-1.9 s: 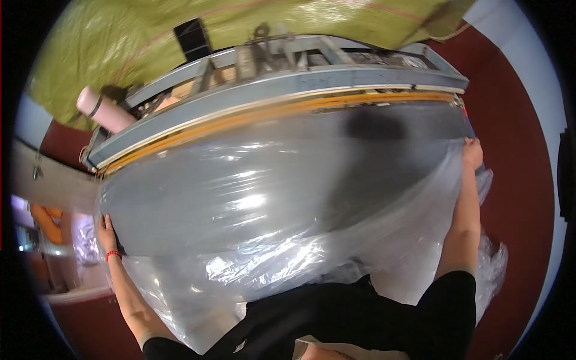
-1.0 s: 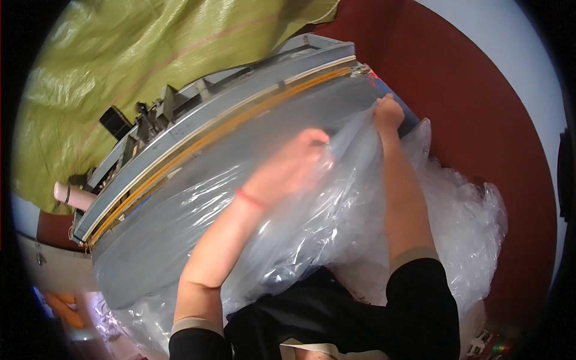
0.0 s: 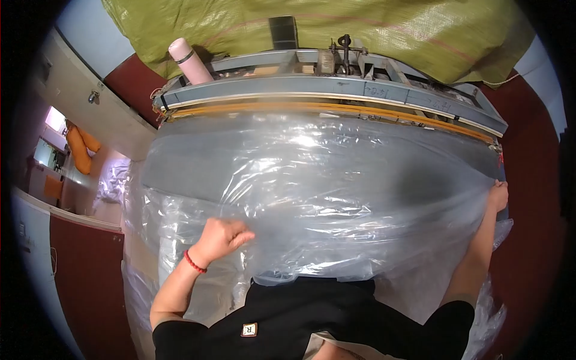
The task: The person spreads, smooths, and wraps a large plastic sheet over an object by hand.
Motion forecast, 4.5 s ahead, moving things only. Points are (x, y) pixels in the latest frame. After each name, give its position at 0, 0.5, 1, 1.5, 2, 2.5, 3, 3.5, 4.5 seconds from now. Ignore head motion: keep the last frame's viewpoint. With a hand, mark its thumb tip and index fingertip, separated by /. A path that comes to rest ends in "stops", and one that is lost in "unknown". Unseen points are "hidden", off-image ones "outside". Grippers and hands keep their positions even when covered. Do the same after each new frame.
large clear plastic sheet: (311, 207) (314, 204) (316, 215) (323, 217) (339, 188) (340, 186) (327, 216) (288, 256) (257, 205)
left hand: (251, 235)/(246, 230) (274, 192)/(267, 165) (266, 168)/(256, 164) (245, 145)/(242, 144) (204, 109)/(205, 113) (196, 109)/(199, 111) (238, 138)/(241, 145) (245, 183)/(243, 181) (103, 155)/(101, 157)
right hand: (499, 180)/(501, 185) (499, 179)/(501, 185) (499, 180)/(501, 185) (513, 187)/(510, 191) (474, 130)/(474, 135) (481, 135)/(482, 137) (518, 195)/(521, 196) (260, 188)/(259, 171) (491, 161)/(490, 161)

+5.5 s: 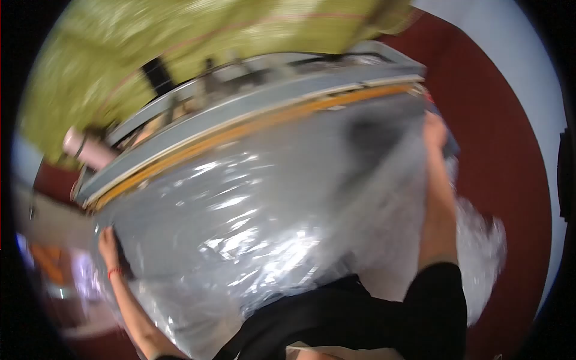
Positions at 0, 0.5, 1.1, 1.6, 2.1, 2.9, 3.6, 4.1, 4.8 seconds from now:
large clear plastic sheet: (279, 225) (339, 217) (283, 247) (250, 252) (217, 240) (236, 250) (235, 243) (252, 242) (282, 204)
left hand: (110, 227)/(108, 225) (403, 171)/(401, 157) (278, 324)/(290, 285) (205, 324)/(210, 317) (82, 278)/(74, 264) (143, 246)/(136, 237) (139, 200)/(135, 201) (130, 200)/(130, 200) (107, 190)/(113, 197)
right hand: (430, 115)/(430, 116) (436, 114)/(434, 119) (430, 114)/(429, 114) (430, 113)/(430, 116) (430, 113)/(429, 116) (431, 113)/(428, 116) (460, 132)/(454, 132) (458, 130)/(453, 129) (401, 83)/(402, 88)

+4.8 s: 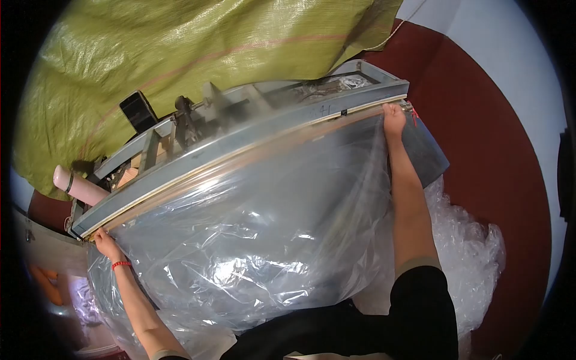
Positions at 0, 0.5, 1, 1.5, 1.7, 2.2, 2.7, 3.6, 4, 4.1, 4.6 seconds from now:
large clear plastic sheet: (265, 243) (258, 249) (197, 298) (233, 306) (236, 305) (249, 294) (272, 282) (265, 274) (248, 257) (247, 255) (239, 262)
left hand: (98, 226)/(105, 233) (99, 234)/(104, 238) (85, 290)/(83, 291) (168, 308)/(145, 289) (154, 280)/(133, 260) (182, 295)/(158, 270) (197, 257)/(179, 227) (141, 220)/(147, 224) (106, 226)/(110, 229) (106, 224)/(111, 228) (103, 235)/(108, 231)
right hand: (385, 103)/(387, 108) (396, 108)/(397, 108) (216, 205)/(223, 203) (401, 210)/(408, 211) (408, 218)/(415, 220) (425, 230)/(429, 232) (430, 248)/(435, 250) (456, 182)/(453, 184) (375, 110)/(376, 114) (373, 108)/(375, 112) (378, 109)/(377, 113)

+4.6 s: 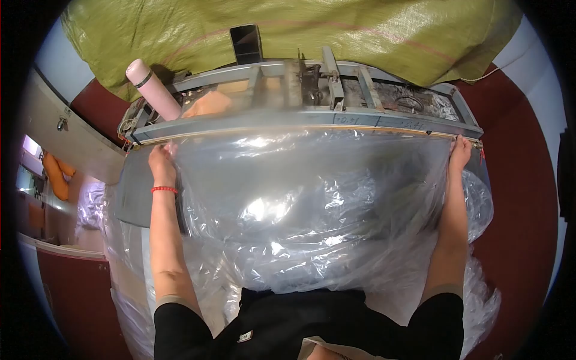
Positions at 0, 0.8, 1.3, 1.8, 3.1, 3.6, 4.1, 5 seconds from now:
large clear plastic sheet: (301, 216) (308, 284) (300, 270) (225, 230) (176, 249) (133, 331) (181, 286) (303, 261)
left hand: (159, 143)/(166, 141) (264, 214)/(247, 219) (225, 288)/(227, 282) (97, 196)/(86, 188) (122, 282)/(123, 282) (84, 300)/(79, 303) (70, 269)/(66, 256) (283, 208)/(279, 160)
right hand: (459, 136)/(457, 138) (412, 205)/(420, 185) (367, 134)/(362, 133) (474, 175)/(473, 176) (440, 133)/(441, 132) (133, 320)/(109, 292) (185, 160)/(169, 154) (401, 241)/(396, 240)

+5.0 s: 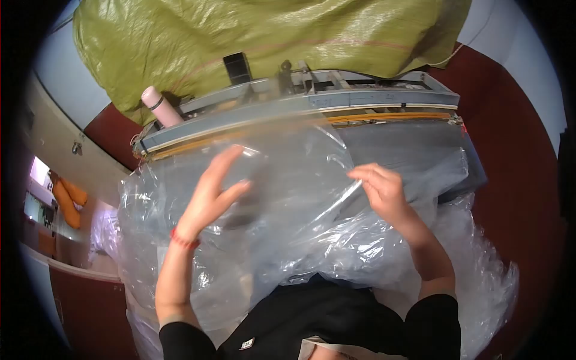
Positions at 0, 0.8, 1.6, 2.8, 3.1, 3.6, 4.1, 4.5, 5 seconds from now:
large clear plastic sheet: (279, 216) (352, 212) (374, 209) (260, 216) (271, 219) (298, 203) (299, 193) (293, 195) (241, 212)
left hand: (258, 176)/(252, 141) (359, 150)/(354, 148) (293, 179)/(290, 180) (169, 195)/(164, 186) (201, 180)/(198, 170) (174, 161)/(176, 161) (167, 153)/(169, 157) (162, 158)/(163, 159) (138, 199)/(134, 195)
right hand: (364, 192)/(354, 187) (368, 148)/(363, 145) (457, 148)/(462, 151) (459, 145)/(461, 147) (470, 144)/(469, 146) (458, 125)/(456, 129) (424, 109)/(426, 112) (429, 113)/(432, 114) (271, 150)/(274, 145)

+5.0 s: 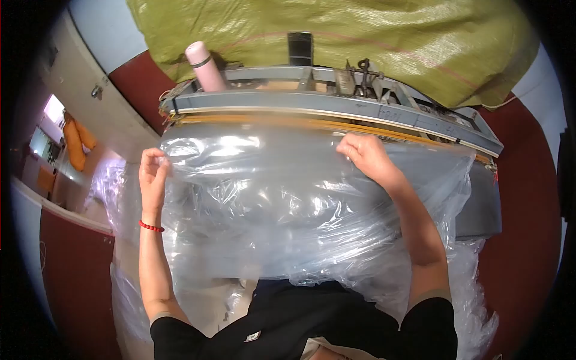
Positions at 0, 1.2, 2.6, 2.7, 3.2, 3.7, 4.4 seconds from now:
large clear plastic sheet: (297, 211) (333, 238) (335, 231) (334, 230) (334, 228) (341, 209) (343, 202)
left hand: (168, 163)/(165, 157) (275, 188)/(282, 176) (260, 170)/(256, 148) (263, 178)/(255, 153) (244, 139)/(239, 138) (212, 118)/(214, 121) (215, 114)/(215, 120)
right hand: (344, 151)/(348, 147) (477, 204)/(478, 210) (479, 204)/(479, 209) (479, 204)/(479, 209) (485, 203)/(483, 207) (466, 151)/(464, 154) (462, 147)/(468, 150)

